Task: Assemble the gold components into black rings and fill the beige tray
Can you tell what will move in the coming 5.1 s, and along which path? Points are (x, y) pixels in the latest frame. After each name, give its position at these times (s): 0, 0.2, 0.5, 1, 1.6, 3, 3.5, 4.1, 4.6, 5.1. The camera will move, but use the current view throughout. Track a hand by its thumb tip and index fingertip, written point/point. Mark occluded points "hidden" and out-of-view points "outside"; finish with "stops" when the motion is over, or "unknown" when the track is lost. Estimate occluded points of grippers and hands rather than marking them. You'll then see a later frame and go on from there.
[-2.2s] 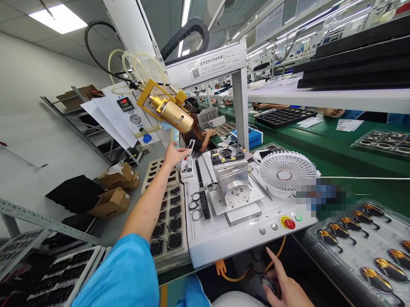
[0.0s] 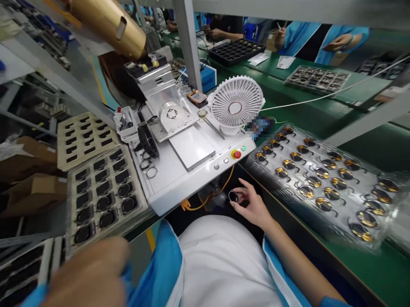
black ring: (233, 196) (234, 196) (223, 198) (215, 199) (212, 201) (195, 196) (197, 201) (218, 210) (213, 207) (205, 193)
gold and black round component: hidden hidden hidden (287, 130) (257, 157) (204, 183) (202, 180) (217, 179) (220, 183) (216, 196)
right hand: (233, 202)/(238, 180) (233, 205)/(244, 179) (222, 216)/(231, 181) (287, 126)/(287, 128) (258, 151)/(253, 150) (209, 183)/(211, 185) (214, 148)/(221, 145) (217, 177)/(215, 174) (216, 185)/(218, 183) (212, 193)/(218, 195)

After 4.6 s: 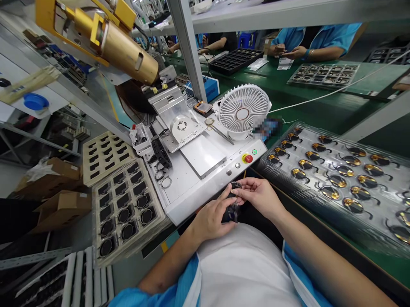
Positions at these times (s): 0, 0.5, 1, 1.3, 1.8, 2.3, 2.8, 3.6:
black ring: (231, 213) (221, 199) (224, 204) (224, 205) (226, 205) (226, 207) (212, 195) (219, 197)
gold and black round component: (234, 188) (233, 201) (225, 205) (225, 205) (226, 206) (226, 207) (213, 195) (219, 197)
left hand: (234, 224)/(238, 199) (225, 211)/(220, 191) (228, 219)/(220, 195) (227, 217)/(220, 195) (229, 219)/(220, 194) (231, 219)/(221, 198) (216, 204)/(208, 188) (228, 207)/(215, 182)
right hand: (232, 190)/(233, 188) (229, 199)/(234, 200) (224, 205)/(233, 200) (225, 205)/(233, 198) (225, 205)/(233, 197) (219, 207)/(232, 208) (211, 190)/(222, 187) (218, 198)/(225, 200)

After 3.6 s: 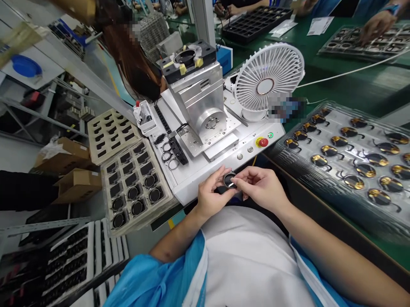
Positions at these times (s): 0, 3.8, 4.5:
black ring: (150, 181) (153, 183) (143, 126)
left hand: (237, 191)/(225, 165) (153, 190)/(152, 193) (128, 134)/(132, 138)
right hand: (229, 181)/(235, 184) (268, 168)/(269, 166) (186, 46)/(182, 22)

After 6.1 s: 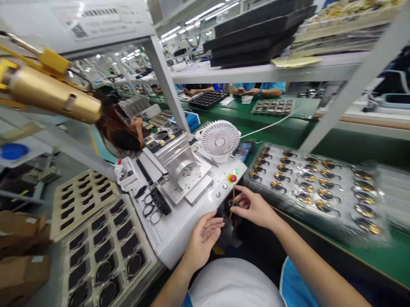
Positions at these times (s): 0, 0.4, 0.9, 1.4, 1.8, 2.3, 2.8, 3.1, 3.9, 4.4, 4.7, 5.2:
black ring: (231, 207) (229, 231) (220, 238) (225, 240) (221, 243) (209, 242) (214, 243) (218, 247) (225, 249) (214, 233) (215, 236) (216, 238)
gold and black round component: hidden hidden (264, 160) (252, 182) (225, 225) (209, 218) (212, 217) (209, 213) (226, 216) (220, 235) (215, 237) (216, 238)
left hand: (218, 230)/(218, 214) (229, 236)/(227, 220) (222, 243)/(220, 227) (224, 249)/(225, 224) (216, 251)/(226, 221) (207, 252)/(210, 218) (216, 256)/(213, 218) (223, 261)/(209, 217) (230, 264)/(231, 231) (216, 247)/(210, 221) (218, 253)/(209, 225) (218, 252)/(210, 225)
right hand: (232, 210)/(232, 189) (229, 252)/(229, 217) (264, 158)/(266, 157) (252, 178)/(246, 175) (231, 222)/(231, 228) (212, 177)/(217, 176) (211, 178)/(217, 175) (218, 194)/(224, 199) (221, 222)/(226, 218) (215, 235)/(225, 234) (212, 239)/(224, 231) (214, 238)/(223, 228)

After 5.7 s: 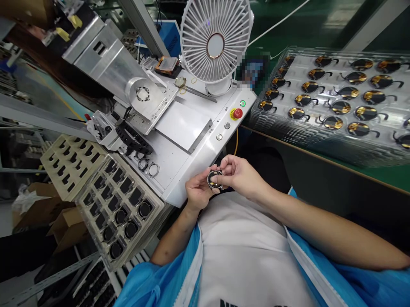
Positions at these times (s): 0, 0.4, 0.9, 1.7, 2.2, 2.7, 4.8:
black ring: (215, 179) (217, 177) (207, 175) (207, 166) (211, 167) (210, 167) hidden
black ring: (120, 216) (120, 216) (120, 216) (120, 216) (120, 216) (120, 216) (91, 228)
gold and black round component: (216, 180) (217, 177) (207, 175) (207, 166) (211, 167) (210, 167) hidden
left hand: (219, 191)/(209, 170) (221, 190)/(211, 170) (209, 188)/(197, 169) (209, 177)/(188, 156) (208, 177)/(190, 156) (207, 177)/(190, 157) (101, 217)/(99, 221)
right hand: (207, 182)/(222, 170) (206, 182)/(224, 179) (199, 115)/(213, 119) (195, 172)/(207, 171) (193, 171)/(204, 171) (196, 170)/(206, 170) unknown

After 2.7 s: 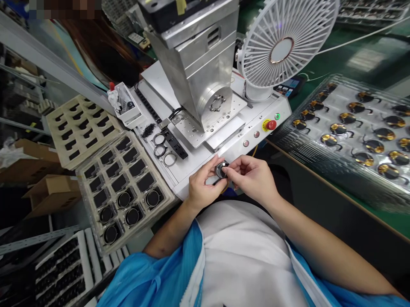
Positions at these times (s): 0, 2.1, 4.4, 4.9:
black ring: outside outside (253, 182) (233, 184)
black ring: (124, 199) (96, 206) hidden hidden
left hand: (228, 179)/(219, 154) (119, 195)/(114, 199) (246, 189)/(244, 167) (236, 187)/(231, 172)

